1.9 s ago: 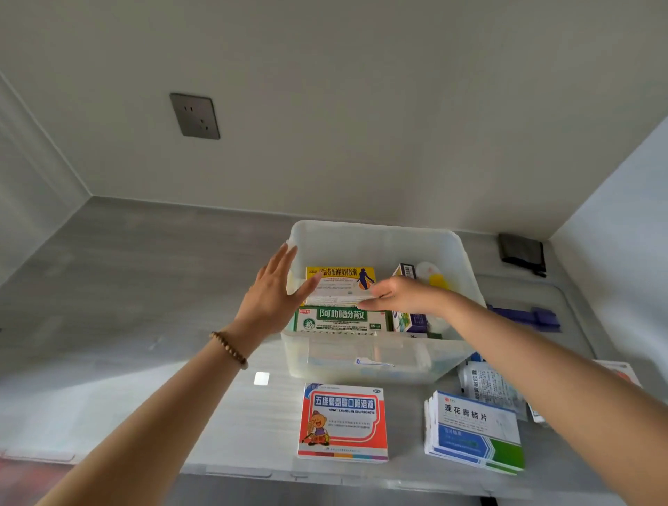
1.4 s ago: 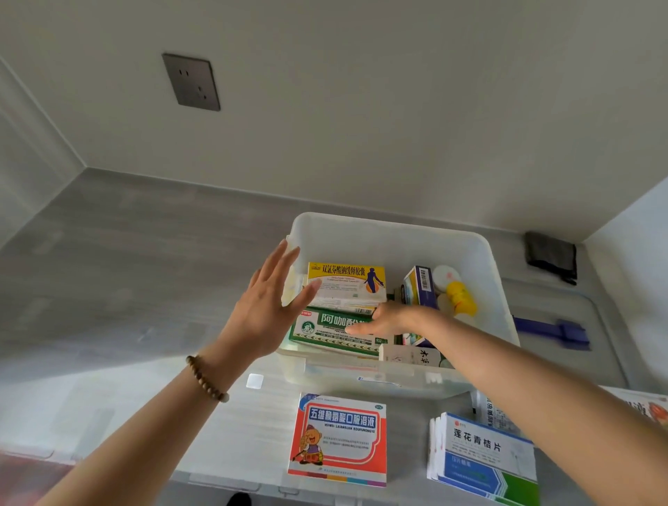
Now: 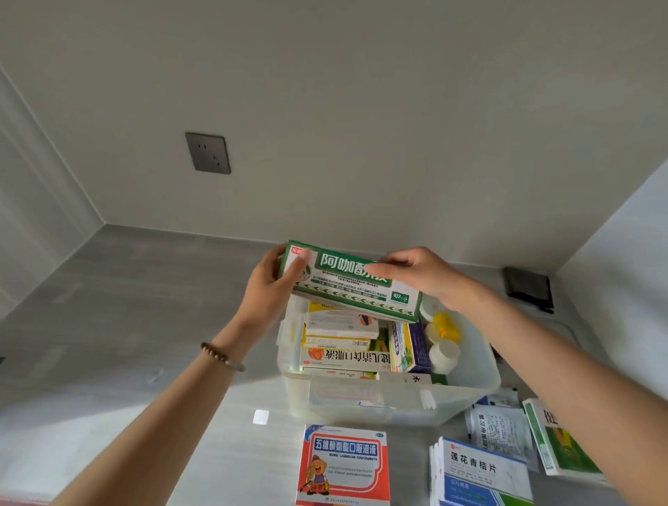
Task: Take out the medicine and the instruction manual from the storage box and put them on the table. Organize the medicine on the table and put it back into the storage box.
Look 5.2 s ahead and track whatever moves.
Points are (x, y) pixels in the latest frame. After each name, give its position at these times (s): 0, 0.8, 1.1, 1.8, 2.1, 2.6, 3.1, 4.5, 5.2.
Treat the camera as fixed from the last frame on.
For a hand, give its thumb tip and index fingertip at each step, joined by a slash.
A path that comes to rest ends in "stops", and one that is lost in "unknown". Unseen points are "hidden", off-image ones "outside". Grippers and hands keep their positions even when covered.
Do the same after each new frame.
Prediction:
long green and white medicine box: (352, 282) (170, 313) (177, 337) (170, 341) stops
red and white medicine box with cartoon bear: (344, 466) (344, 466) (344, 466) (344, 466) (344, 466) (344, 466) (344, 466) (232, 463) (353, 316)
left hand: (307, 253)/(304, 250) (120, 306)/(127, 301) (133, 326)/(137, 321) (128, 323)/(114, 311) (173, 265)/(174, 249) (328, 325)/(324, 293) (329, 379)/(303, 328) (215, 411)/(210, 414) (282, 270)/(293, 267)
right hand: (366, 268)/(365, 275) (202, 307)/(207, 314) (202, 333)/(210, 339) (197, 321)/(218, 326) (218, 265)/(239, 251) (376, 346)/(389, 326) (383, 382)/(379, 354) (267, 464)/(294, 417) (382, 301)/(385, 291)

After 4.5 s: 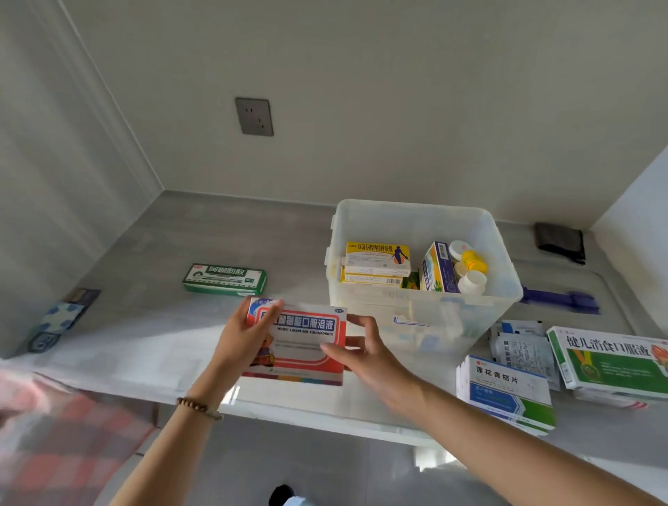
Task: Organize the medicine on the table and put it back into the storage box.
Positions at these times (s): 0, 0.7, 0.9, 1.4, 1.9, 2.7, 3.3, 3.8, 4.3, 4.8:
red and white medicine box with cartoon bear: (295, 341) (390, 234) (393, 263) (370, 288) (367, 299) (378, 288) stops
stack of white, blue and green medicine boxes: (506, 393) (506, 393) (506, 393) (506, 393) (506, 393) (506, 393) (506, 393) (501, 392) (614, 345) (481, 217)
left hand: (281, 302)/(275, 311) (330, 197)/(337, 200) (335, 227)/(321, 223) (344, 233)/(344, 231) (351, 242)/(342, 233) (527, 275)/(503, 244) (526, 380)/(522, 336) (479, 382)/(476, 385) (575, 337)/(559, 325) (453, 204)/(437, 194)
right hand: (323, 341)/(341, 316) (415, 221)/(417, 217) (412, 252)/(417, 248) (385, 281)/(387, 285) (382, 291)/(380, 291) (572, 304)/(561, 291) (549, 397)/(549, 391) (528, 394)/(521, 401) (660, 353)/(655, 329) (515, 216)/(505, 207)

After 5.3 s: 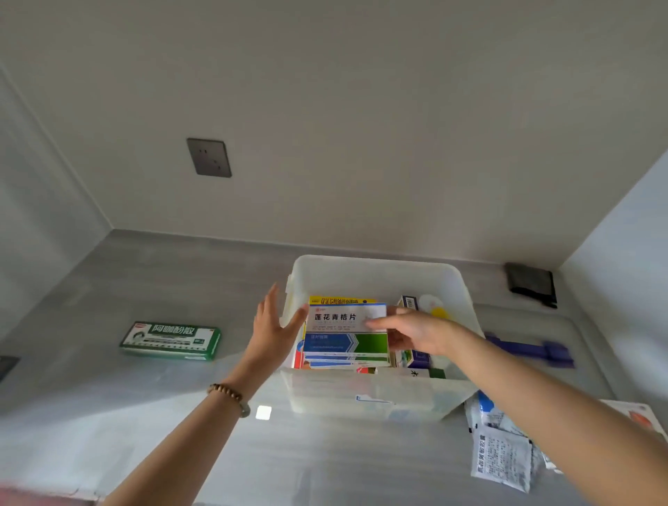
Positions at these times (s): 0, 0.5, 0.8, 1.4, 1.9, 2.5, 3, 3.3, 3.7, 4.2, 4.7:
stack of white, blue and green medicine boxes: (347, 333) (328, 354) stops
large green and white medicine box with cartoon figure: (624, 423) (624, 423) (624, 423) (624, 423) (624, 423) (610, 437) (626, 314) (485, 281) (379, 294) (353, 312) (352, 315)
left hand: (306, 306)/(281, 286) (302, 311)/(297, 299) (305, 311)/(297, 302) (455, 294)/(430, 258) (601, 406)/(556, 371) (578, 426)/(549, 409) (568, 301)/(543, 270) (427, 269)/(418, 248) (306, 285)/(291, 262) (302, 291)/(300, 287) (305, 291)/(298, 288)
right hand: (364, 325)/(361, 319) (339, 355)/(334, 338) (337, 355)/(332, 344) (527, 286)/(507, 270) outside/(664, 403) (647, 443)/(640, 429) outside (540, 295)/(544, 260) (421, 299)/(428, 267) (390, 315)/(398, 304) (380, 317)/(393, 308)

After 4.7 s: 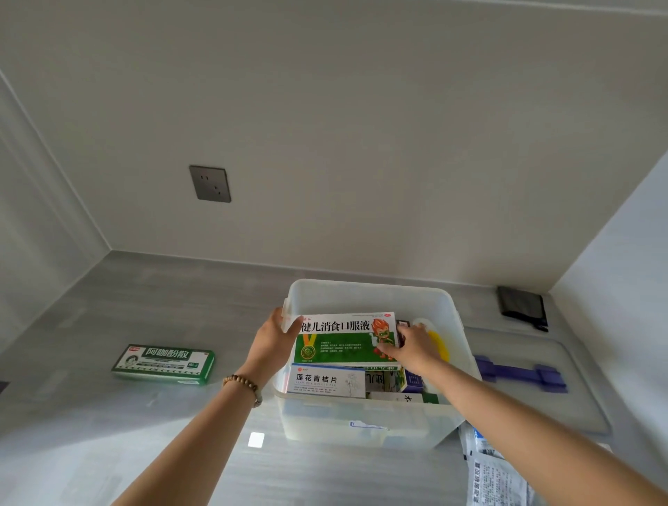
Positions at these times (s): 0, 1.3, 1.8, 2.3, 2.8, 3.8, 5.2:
large green and white medicine box with cartoon figure: (347, 339) (371, 353) stops
stack of pink and white medicine boxes: (598, 493) (598, 493) (596, 477) (632, 417) (511, 318) (318, 325) (315, 323)
left hand: (300, 315)/(294, 311) (600, 408)/(566, 391) (581, 468)/(562, 477) (616, 421)/(595, 407) (496, 317)/(484, 300) (286, 331)/(293, 320) (498, 470)/(475, 435)
right hand: (375, 341)/(387, 331) (643, 443)/(639, 417) (606, 478)/(596, 484) (646, 426)/(650, 418) (529, 323)/(524, 301) (332, 320)/(330, 318) (506, 493)/(533, 487)

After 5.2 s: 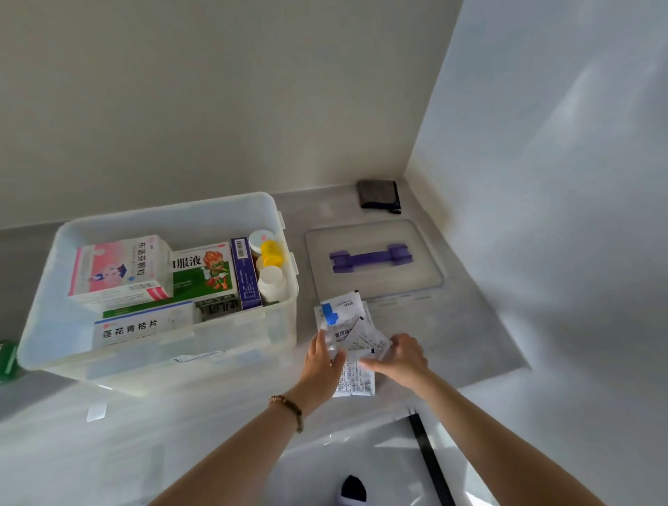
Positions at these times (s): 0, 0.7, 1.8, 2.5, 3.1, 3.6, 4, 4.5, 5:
bunch of white medicine sachets: (351, 342) (346, 325) (289, 221) (198, 250) (206, 255) (204, 249) (203, 256) (200, 247) (203, 249)
left hand: (343, 347)/(327, 325) (338, 336)/(325, 327) (271, 209)/(258, 197) (209, 277)/(199, 226) (215, 286)/(203, 226) (222, 272)/(200, 215) (215, 286)/(203, 229) (216, 276)/(196, 224) (218, 266)/(203, 218)
right hand: (356, 362)/(385, 348) (362, 322)/(374, 337) (295, 215)/(294, 210) (205, 250)/(216, 251) (216, 232)/(224, 229) (216, 214)/(231, 213) (225, 235)/(227, 241) (228, 252)/(219, 257) (221, 239)/(231, 235)

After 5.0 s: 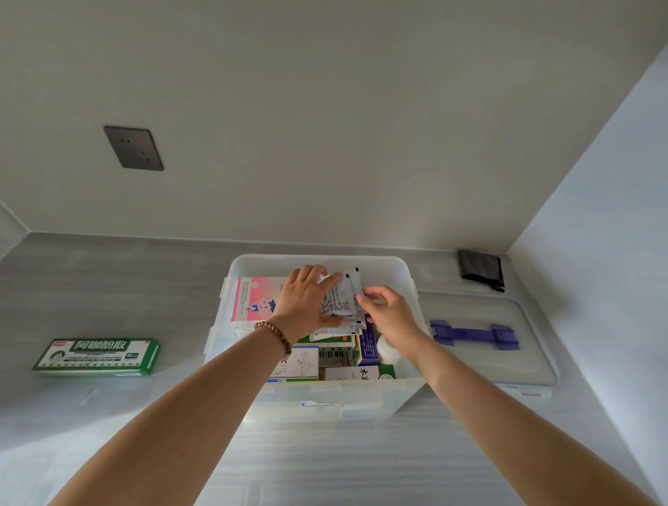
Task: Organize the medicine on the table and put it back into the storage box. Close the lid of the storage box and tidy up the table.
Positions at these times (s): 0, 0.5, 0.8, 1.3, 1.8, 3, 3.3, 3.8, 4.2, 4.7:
clear plastic lid with purple handle: (474, 335) (474, 335) (474, 335) (474, 335) (474, 335) (523, 252) (430, 235) (325, 293) (324, 303) (325, 303)
left hand: (347, 318)/(339, 270) (403, 284)/(387, 234) (514, 300)/(488, 259) (470, 342)/(430, 318) (460, 348)/(400, 327) (456, 230)/(416, 232) (312, 188)/(291, 228) (227, 276)/(206, 304) (229, 282)/(207, 308) (230, 281)/(226, 301)
right hand: (357, 295)/(361, 290) (431, 266)/(431, 246) (556, 324)/(566, 291) (542, 361)/(553, 341) (520, 359)/(539, 336) (628, 266)/(625, 261) (544, 225)/(531, 243) (409, 278)/(427, 280) (407, 294)/(423, 294) (408, 291)/(421, 292)

